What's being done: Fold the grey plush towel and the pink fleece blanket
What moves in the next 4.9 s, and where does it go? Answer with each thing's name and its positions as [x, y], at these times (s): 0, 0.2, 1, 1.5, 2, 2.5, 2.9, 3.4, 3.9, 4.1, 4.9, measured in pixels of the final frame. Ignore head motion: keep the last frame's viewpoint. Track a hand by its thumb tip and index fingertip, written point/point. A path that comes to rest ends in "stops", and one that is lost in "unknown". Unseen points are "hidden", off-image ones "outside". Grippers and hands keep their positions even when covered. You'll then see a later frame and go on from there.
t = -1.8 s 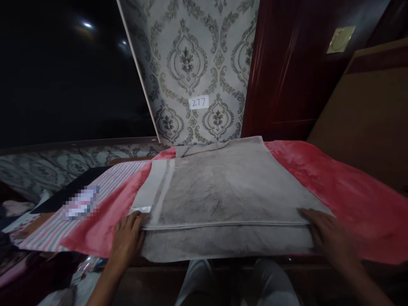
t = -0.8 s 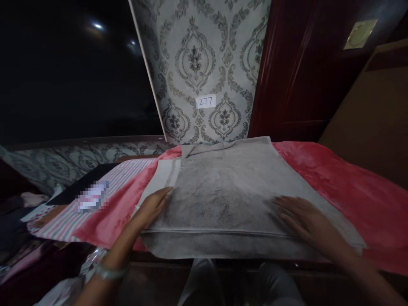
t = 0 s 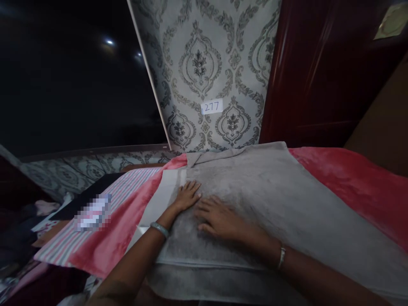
grey plush towel with pale striped border: [249, 212] [250, 209] [256, 217] [262, 213] [262, 213] [255, 223] [252, 217] [254, 223] [278, 224] [269, 217] [270, 219]
left hand: [198, 192]/[199, 185] [183, 174]/[186, 173] [189, 167]/[186, 169] [190, 183]/[188, 173] [178, 205]/[179, 194] [132, 256]/[136, 257] [157, 260]/[162, 263] [150, 232]/[147, 220] [229, 207]/[234, 195] [246, 238]/[257, 229] [244, 237]/[258, 232]
right hand: [199, 230]/[194, 218] [197, 237]/[189, 221] [197, 243]/[185, 222] [197, 243]/[187, 226] [206, 272]/[195, 241] [216, 276]/[201, 246] [214, 277]/[202, 243] [212, 279]/[201, 241] [274, 202]/[257, 189] [286, 206]/[264, 194] [250, 185]/[248, 176]

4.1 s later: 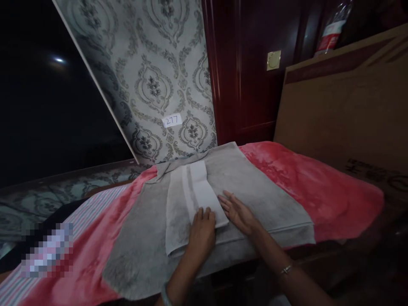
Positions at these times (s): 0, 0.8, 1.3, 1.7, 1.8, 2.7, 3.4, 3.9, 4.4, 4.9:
left hand: [207, 226]/[216, 216] [204, 225]/[214, 218] [203, 225]/[214, 219] [210, 230]/[221, 225] [209, 230]/[221, 224] [199, 222]/[197, 204] [202, 227]/[199, 208] [200, 222]/[198, 208] [198, 177]/[195, 172] [198, 179]/[194, 172]
right hand: [232, 192]/[220, 187] [208, 182]/[209, 176] [203, 174]/[201, 163] [209, 178]/[207, 168] [208, 178]/[206, 168] [190, 179]/[192, 169] [198, 177]/[201, 171] [203, 214]/[203, 198] stops

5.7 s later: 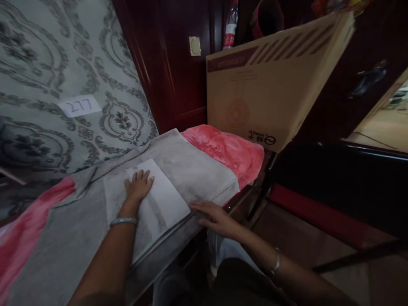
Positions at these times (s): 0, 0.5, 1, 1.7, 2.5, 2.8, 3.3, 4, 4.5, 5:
grey plush towel with pale striped border: [169, 191] [169, 191] [165, 194] [156, 198] [156, 197] [157, 200] [155, 200] stops
left hand: [151, 177]/[148, 172] [154, 178]/[149, 171] [154, 182]/[155, 175] [141, 173]/[149, 173] [125, 180]/[118, 167] [128, 178]/[126, 170] [127, 182]/[128, 170] [126, 182]/[123, 170] [123, 184]/[122, 172] [157, 173]/[158, 165]
right hand: [197, 220]/[190, 207] [232, 188]/[232, 185] [223, 174]/[224, 173] [175, 175]/[177, 182] [151, 230]/[133, 228] [148, 240]/[136, 238] [147, 240]/[137, 238] [152, 235]/[146, 216] [160, 220]/[157, 208] [152, 222]/[146, 204]

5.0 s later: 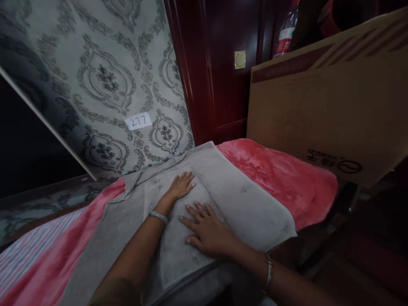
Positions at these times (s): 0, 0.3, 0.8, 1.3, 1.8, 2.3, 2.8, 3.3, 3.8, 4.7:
grey plush towel with pale striped border: [188, 219] [188, 219] [188, 219] [188, 219] [188, 219] [188, 219] [188, 219] [188, 219] [184, 215] [184, 211]
left hand: [192, 184]/[192, 175] [191, 180]/[188, 172] [193, 174]/[189, 167] [196, 175]/[193, 169] [181, 199]/[182, 189] [169, 246]/[175, 227] [171, 291]/[180, 260] [169, 289]/[180, 260] [174, 291]/[179, 261] [171, 277]/[182, 256]
right hand: [184, 243]/[179, 219] [185, 244]/[179, 219] [186, 240]/[181, 217] [186, 239]/[181, 217] [188, 240]/[183, 220] [189, 238]/[183, 220] [208, 274]/[192, 241] [219, 259]/[202, 239] [218, 253]/[198, 245] [221, 250]/[200, 241]

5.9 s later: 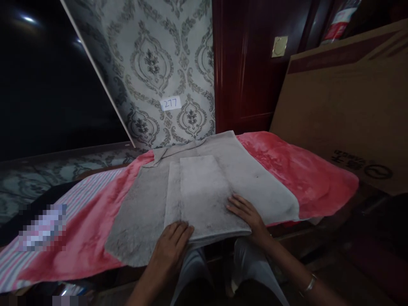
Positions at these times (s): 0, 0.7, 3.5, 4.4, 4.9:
grey plush towel with pale striped border: [201, 196] [201, 198] outside outside outside
left hand: [182, 239]/[193, 229] [178, 235]/[187, 213] outside outside [225, 192]/[229, 178]

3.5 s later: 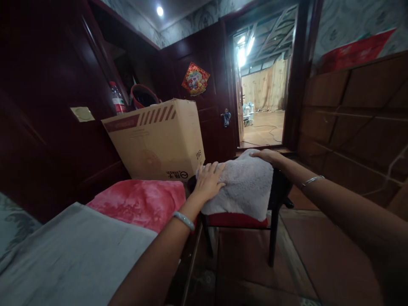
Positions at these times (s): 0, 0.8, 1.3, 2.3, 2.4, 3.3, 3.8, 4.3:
grey plush towel with pale striped border: [239, 183] [238, 191] [229, 192] [229, 192] [229, 192] hidden hidden hidden
plain grey plush towel: [76, 255] [76, 255] [76, 255] [76, 255] [76, 255] [76, 255] [76, 255] outside
left hand: [225, 185]/[225, 165] [210, 194]/[208, 171] outside outside outside outside unknown
right hand: [247, 151]/[253, 158] [244, 182]/[240, 163] unknown

